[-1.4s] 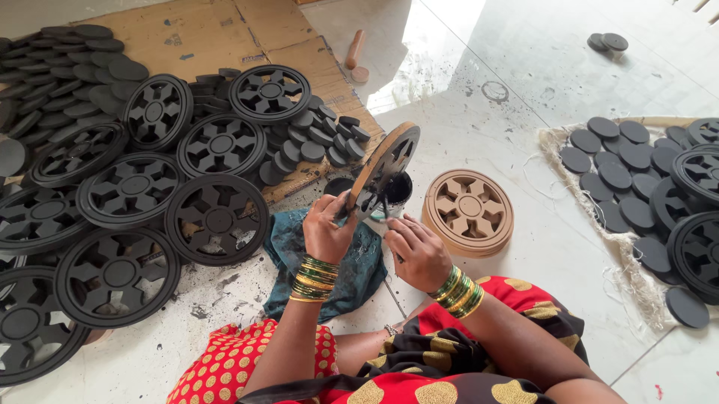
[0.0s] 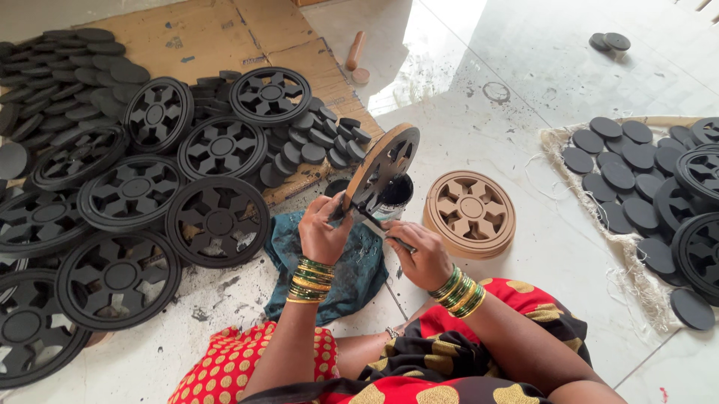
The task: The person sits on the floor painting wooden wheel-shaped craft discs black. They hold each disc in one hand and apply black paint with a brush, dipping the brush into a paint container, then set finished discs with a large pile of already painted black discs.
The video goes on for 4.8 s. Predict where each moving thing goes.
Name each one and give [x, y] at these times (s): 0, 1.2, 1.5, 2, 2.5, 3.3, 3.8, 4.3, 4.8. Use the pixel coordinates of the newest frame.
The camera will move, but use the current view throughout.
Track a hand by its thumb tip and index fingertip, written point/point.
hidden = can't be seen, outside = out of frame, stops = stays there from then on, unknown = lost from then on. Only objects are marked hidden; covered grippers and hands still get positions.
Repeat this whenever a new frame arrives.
wooden wheel disc with black face and tan rim: [382, 171] [370, 171] [367, 169] [367, 169] [374, 171] stops
thin black paintbrush: [382, 231] [403, 219] [407, 205] [390, 207] [388, 204] [385, 208] [389, 201] [394, 199] [391, 205]
left hand: [349, 212]/[345, 190] [338, 209]/[331, 190] stops
right hand: [388, 240]/[391, 233] [409, 222]/[406, 216] [414, 213]/[414, 207] [398, 226]/[395, 217] [395, 230]/[393, 219] [392, 229]/[391, 218] [393, 218]/[390, 209] [403, 215]/[401, 205] [400, 222]/[400, 214]

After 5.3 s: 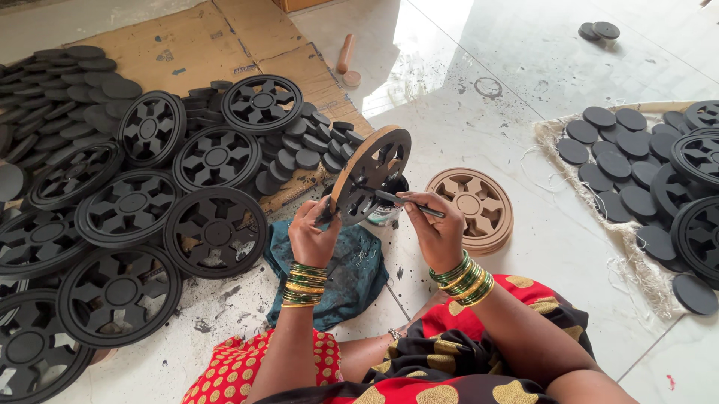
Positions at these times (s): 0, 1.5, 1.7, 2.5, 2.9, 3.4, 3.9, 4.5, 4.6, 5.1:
thin black paintbrush: [402, 202] [399, 217] [395, 204] [397, 203] [413, 175] [446, 161] [403, 195] [422, 186] [431, 178] [441, 160]
right hand: [409, 204]/[404, 197] [403, 219]/[397, 212] [402, 211]/[399, 205] [407, 211]/[403, 204] [417, 180]/[415, 176] [461, 160]/[457, 158] [399, 193]/[400, 190] [435, 173]/[432, 176] [449, 166]/[445, 169] [473, 156]/[471, 156]

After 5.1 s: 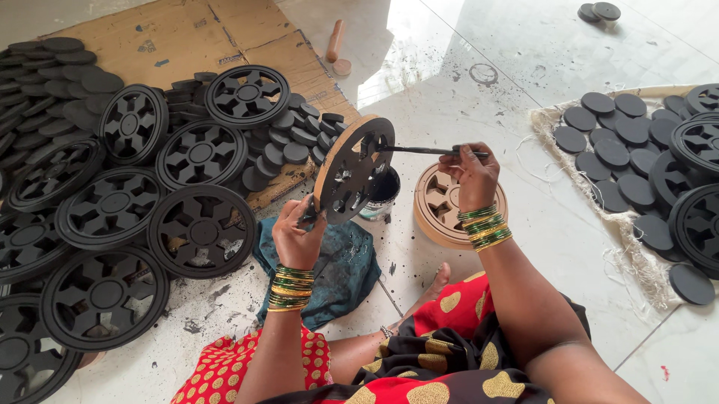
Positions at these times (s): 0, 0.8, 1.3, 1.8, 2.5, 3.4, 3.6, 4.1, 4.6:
thin black paintbrush: [434, 151] [417, 165] [420, 162] [416, 162] [410, 166] [410, 164] [412, 168] [403, 176] [409, 162]
right hand: [467, 147]/[464, 147] [428, 169]/[428, 167] [433, 166]/[433, 163] [427, 167]/[428, 165] [418, 173]/[421, 172] [428, 168]/[427, 165] [427, 174]/[426, 169] [411, 187]/[414, 182] [422, 169]/[421, 164]

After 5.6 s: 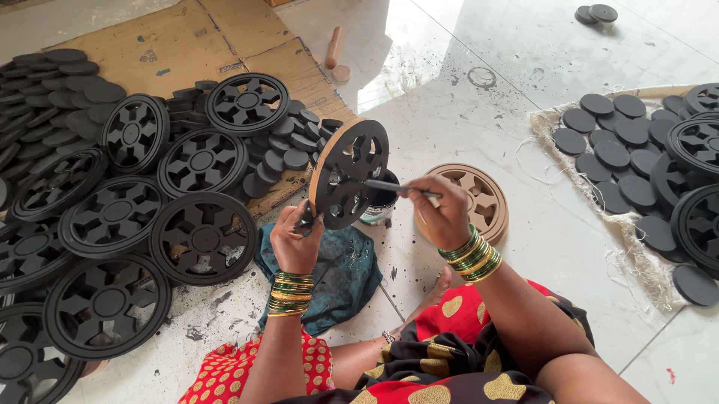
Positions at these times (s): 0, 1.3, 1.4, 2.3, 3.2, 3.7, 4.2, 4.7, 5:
thin black paintbrush: [395, 187] [378, 200] [388, 193] [411, 171] [414, 169] [396, 179] [413, 165] [415, 161] [420, 157]
right hand: [411, 192]/[408, 188] [387, 215]/[389, 208] [399, 208]/[402, 201] [425, 169]/[420, 168] [430, 172]/[427, 168] [403, 187]/[403, 181] [427, 168]/[425, 167] [437, 149]/[434, 159] [444, 150]/[440, 157]

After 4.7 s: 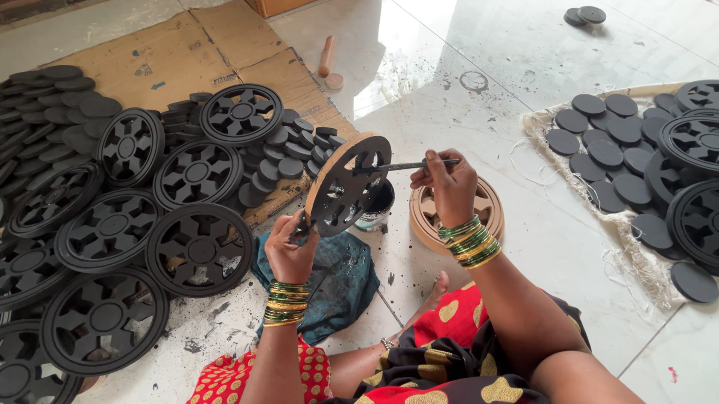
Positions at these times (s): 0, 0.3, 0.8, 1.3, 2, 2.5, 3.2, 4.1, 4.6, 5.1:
wooden wheel disc with black face and tan rim: [349, 184] [345, 183] [347, 184] [343, 182] [330, 186] [335, 187] [340, 190] [337, 189] [329, 192] [325, 197]
thin black paintbrush: [409, 166] [414, 162] [401, 173] [410, 165] [392, 181] [384, 191] [388, 180] [393, 182] [391, 182] [363, 207]
left hand: [314, 228]/[304, 210] [314, 228]/[305, 209] [314, 227]/[304, 209] [312, 227]/[302, 209] [293, 231]/[286, 214] [295, 230]/[289, 215] [297, 232]/[290, 215] [296, 231]/[289, 214] [285, 235]/[278, 221] [280, 237]/[273, 222]
right hand: [431, 154]/[428, 164] [437, 155]/[433, 162] [414, 172]/[413, 174] [423, 164]/[424, 167] [400, 179]/[402, 181] [390, 195]/[391, 189] [412, 177]/[407, 182] [413, 176]/[409, 182] [410, 180]/[407, 186] [373, 221]/[374, 210]

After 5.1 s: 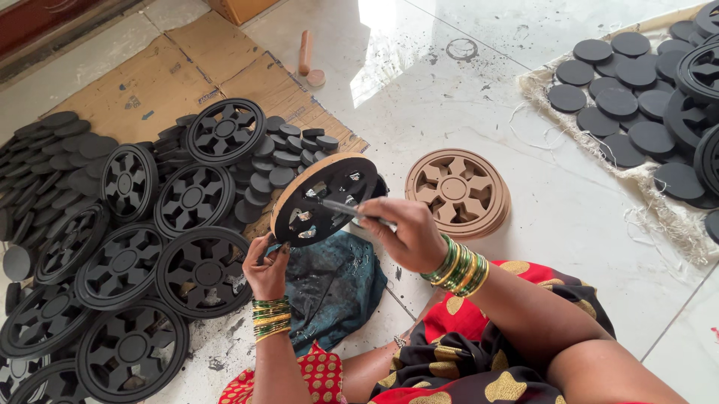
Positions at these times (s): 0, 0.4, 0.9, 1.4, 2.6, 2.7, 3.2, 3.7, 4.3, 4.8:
wooden wheel disc with black face and tan rim: [325, 200] [322, 195] [323, 197] [319, 189] [331, 181] stops
thin black paintbrush: [352, 211] [360, 199] [339, 216] [371, 174] [381, 170] [383, 171] [390, 190] [399, 173] [388, 192] [389, 188]
left hand: [286, 246]/[277, 233] [288, 243]/[278, 229] [287, 244]/[277, 230] [290, 240]/[280, 226] [312, 228]/[299, 214] [313, 228]/[298, 214] stops
right hand: [365, 223]/[363, 213] [369, 209]/[369, 197] [359, 235]/[353, 227] [383, 177]/[379, 173] [394, 186]/[389, 176] [398, 188]/[392, 178] [405, 202]/[401, 192] [413, 186]/[411, 176] [401, 204]/[397, 196] [398, 201]/[395, 193]

